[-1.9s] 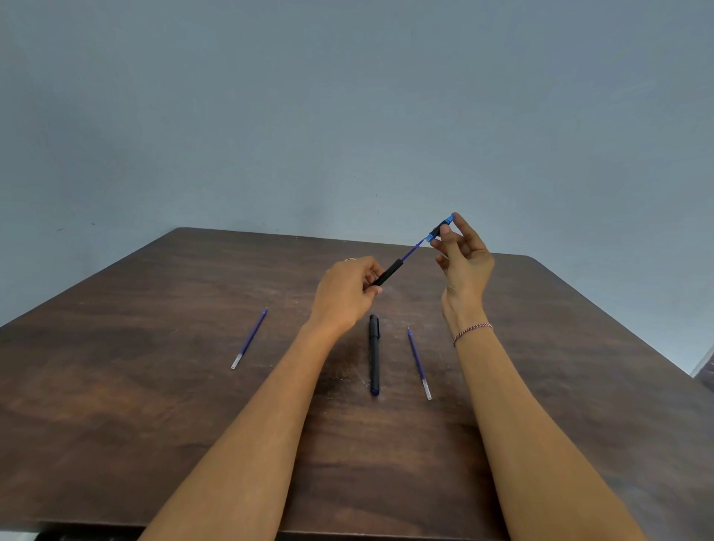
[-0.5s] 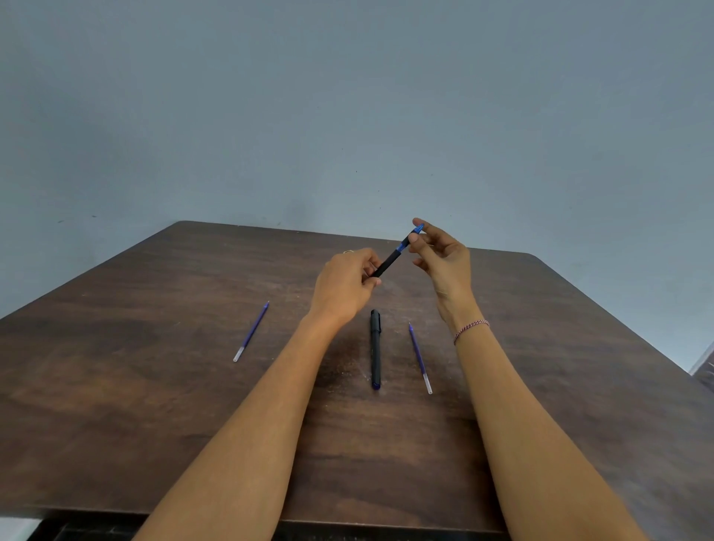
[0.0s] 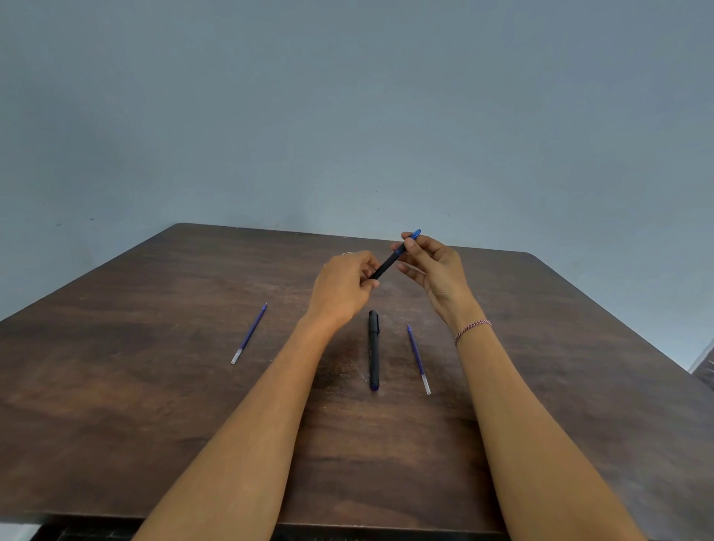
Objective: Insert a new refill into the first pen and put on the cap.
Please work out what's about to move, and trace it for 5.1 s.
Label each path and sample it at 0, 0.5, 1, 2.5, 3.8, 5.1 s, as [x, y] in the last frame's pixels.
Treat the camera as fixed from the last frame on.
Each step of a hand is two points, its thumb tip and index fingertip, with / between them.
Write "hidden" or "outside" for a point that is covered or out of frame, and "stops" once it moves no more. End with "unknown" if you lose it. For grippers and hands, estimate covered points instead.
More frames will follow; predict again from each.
left hand: [377, 281]/[378, 266] [380, 281]/[380, 267] [384, 281]/[383, 268] [389, 287]/[387, 272] [392, 289]/[388, 276] [393, 296]/[386, 280]
right hand: [407, 242]/[402, 236] [409, 240]/[406, 224] [413, 237]/[414, 219] [422, 229]/[418, 211] [408, 244]/[416, 220] [409, 244]/[410, 221]

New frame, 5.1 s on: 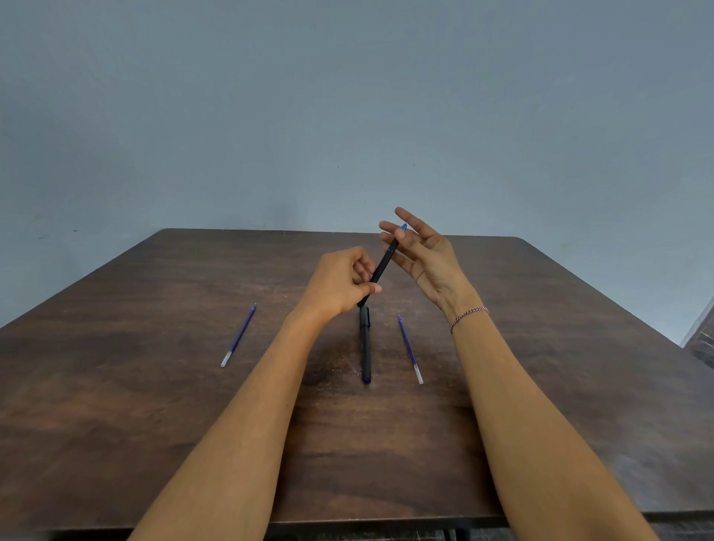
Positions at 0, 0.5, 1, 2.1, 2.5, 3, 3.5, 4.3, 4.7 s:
black pen barrel: [382, 265] [383, 269] [338, 247] [321, 246] [357, 254] [381, 266] [377, 262] [368, 262] [398, 267]
blue and black pen tip section: [399, 236] [399, 239] [351, 217] [330, 214] [368, 229] [397, 244] hidden hidden hidden
black pen cap: hidden hidden [331, 301] [325, 294] [398, 243] [422, 221] [401, 228] [387, 238] [420, 241]
left hand: [381, 289]/[373, 273] [382, 293]/[373, 277] [338, 268]/[331, 255] [324, 265]/[313, 254] [354, 277]/[346, 263] [371, 289]/[367, 275] [369, 284]/[364, 271] [364, 282]/[360, 271] [389, 296]/[392, 265]
right hand: [394, 235]/[394, 212] [391, 236]/[400, 210] [391, 225]/[386, 232] [334, 298]/[329, 293] [398, 247]/[407, 231] [417, 226]/[431, 213] [396, 234]/[405, 217] [363, 262]/[393, 230] [401, 256]/[422, 235]

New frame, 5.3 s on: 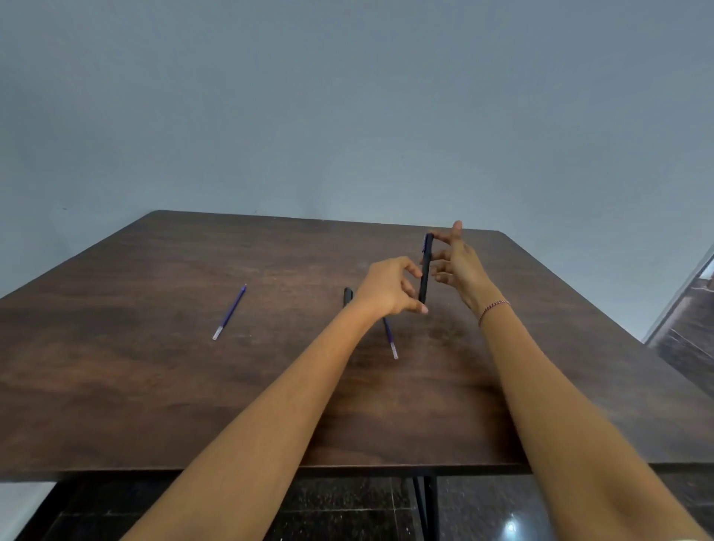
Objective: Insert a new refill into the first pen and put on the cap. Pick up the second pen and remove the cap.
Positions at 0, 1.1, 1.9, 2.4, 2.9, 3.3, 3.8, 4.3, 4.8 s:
black pen barrel: [425, 274] [462, 321] stops
black pen cap: [428, 245] [451, 300] stops
black pen barrel: [348, 326] [348, 326] [348, 326] [347, 322] [339, 285] [354, 270] [365, 263] [334, 239] [328, 239]
black pen cap: [348, 296] [348, 296] [348, 296] [349, 298] [340, 242] [360, 225] [361, 218] [316, 204] [296, 205]
left hand: [435, 315]/[422, 280] [480, 355]/[435, 267] [370, 351]/[337, 265] [362, 359]/[340, 275] [359, 329]/[316, 237] [331, 221]/[313, 212] [358, 218]/[364, 217] [314, 211]/[335, 210] [303, 211]/[316, 217]
right hand: [456, 222]/[429, 237] [458, 267]/[450, 280] [361, 274]/[361, 264] [357, 285]/[349, 275] [338, 242]/[344, 221] [356, 229]/[366, 209] [358, 225]/[373, 198] [340, 240]/[327, 248] [324, 249]/[320, 245]

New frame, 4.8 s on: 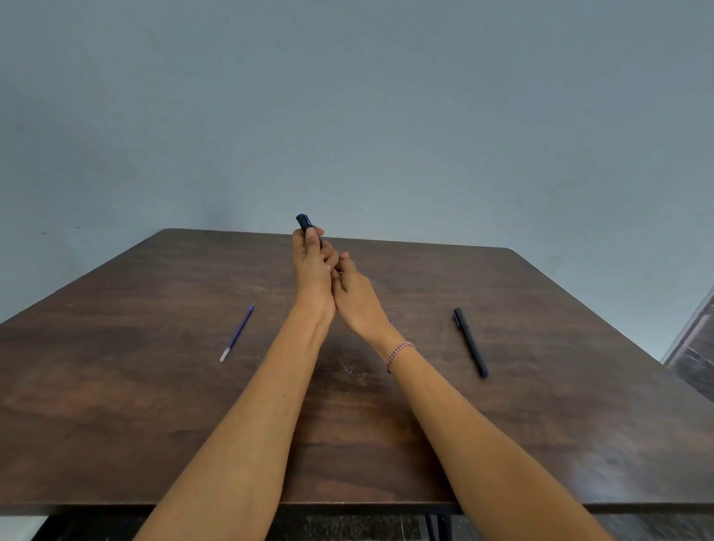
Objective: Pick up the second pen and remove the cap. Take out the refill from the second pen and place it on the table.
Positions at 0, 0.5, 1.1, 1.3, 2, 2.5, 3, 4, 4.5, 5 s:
black pen barrel: [337, 258] [331, 258] [360, 252] [362, 252] [351, 285] [352, 286] [356, 288] [353, 292] [357, 284] [356, 286]
black pen cap: [306, 224] [297, 224] [324, 304] [327, 310] stops
blue and black pen tip section: hidden hidden [339, 231] [342, 227] [341, 241] [341, 242] [351, 242] [331, 250] [342, 239] [344, 241]
left hand: [312, 230]/[325, 236] [304, 227]/[318, 223] [330, 298]/[312, 298] [335, 307]/[314, 302] [338, 240]/[352, 234] [346, 244]/[343, 236] [344, 244]/[356, 232] [338, 237]/[336, 238] [343, 245]/[339, 232] [340, 244]/[352, 237]
right hand: [333, 268]/[329, 264] [341, 270]/[344, 283] [361, 258]/[362, 257] [363, 257]/[364, 253] [348, 277]/[339, 278] [345, 278]/[344, 281] [345, 279]/[353, 277] [340, 287]/[340, 267] [344, 277]/[346, 258] [346, 276]/[345, 262]

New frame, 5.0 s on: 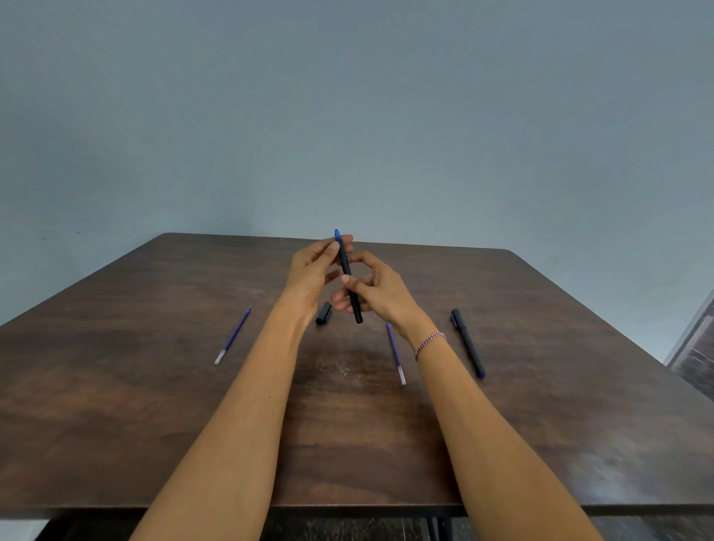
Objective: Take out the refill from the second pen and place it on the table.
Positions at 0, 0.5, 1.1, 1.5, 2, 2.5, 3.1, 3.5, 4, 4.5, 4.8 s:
black pen barrel: [350, 287] [352, 286] [349, 291] [350, 290] [350, 295] [349, 297] [351, 295] [347, 297] [345, 295] [353, 269] [356, 269]
blue and black pen tip section: [339, 242] [340, 241] [333, 244] [336, 244] [333, 247] [328, 248] [335, 242] [317, 238] [290, 235] [303, 317] [302, 317]
dark used pen refill: hidden hidden hidden hidden hidden hidden hidden [330, 259] [327, 256] [349, 226] [352, 224]
left hand: [336, 245]/[347, 239] [326, 238]/[343, 239] [336, 241]/[333, 240] [334, 246]/[339, 236] [330, 244]/[341, 238] [333, 242]/[326, 241] [336, 249]/[341, 234] [323, 237]/[310, 229] [299, 235]/[289, 232] [311, 312]/[297, 302] [304, 293]/[288, 294]
right hand: [342, 277]/[340, 263] [342, 276]/[340, 263] [338, 279]/[337, 265] [339, 279]/[337, 266] [339, 282]/[337, 266] [338, 282]/[335, 265] [340, 278]/[338, 263] [336, 283]/[333, 268] [335, 283]/[335, 267] [341, 262]/[353, 259] [344, 260]/[355, 257]

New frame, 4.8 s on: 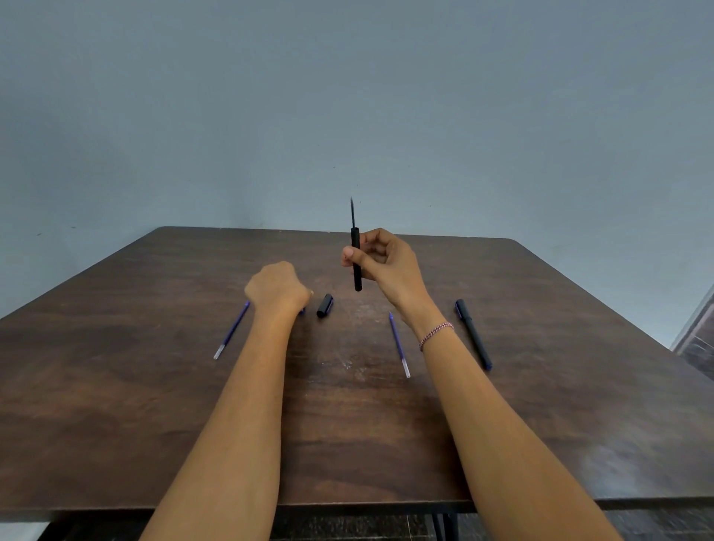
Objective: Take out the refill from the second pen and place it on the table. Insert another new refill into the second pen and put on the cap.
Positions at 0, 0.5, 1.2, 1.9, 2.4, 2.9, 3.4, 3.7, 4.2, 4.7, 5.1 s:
black pen barrel: [357, 260] [358, 272] [346, 291] [354, 295] [371, 268] [372, 266] [372, 263] [371, 256] [361, 267] [355, 266] [351, 266]
dark used pen refill: [353, 213] [352, 226] [328, 238] [298, 250] [229, 302] [224, 313] [220, 323] [216, 329] stops
left hand: [304, 286]/[288, 287] [353, 233]/[350, 233] [322, 223]/[322, 226] [283, 229]/[285, 231] [230, 279]/[225, 279] [222, 302]/[216, 300] [262, 255]/[255, 258] [364, 249]/[367, 228] [365, 271]/[363, 248] [359, 270]/[353, 252] [356, 268]/[350, 251]
right hand: [345, 250]/[357, 248] [347, 259]/[355, 260] [332, 283]/[337, 281] [341, 284]/[349, 284] [362, 252]/[371, 253] [363, 250]/[372, 251] [364, 246]/[373, 251] [364, 244]/[374, 247] [374, 239]/[378, 248] [379, 317]/[404, 313] [390, 316]/[402, 317]

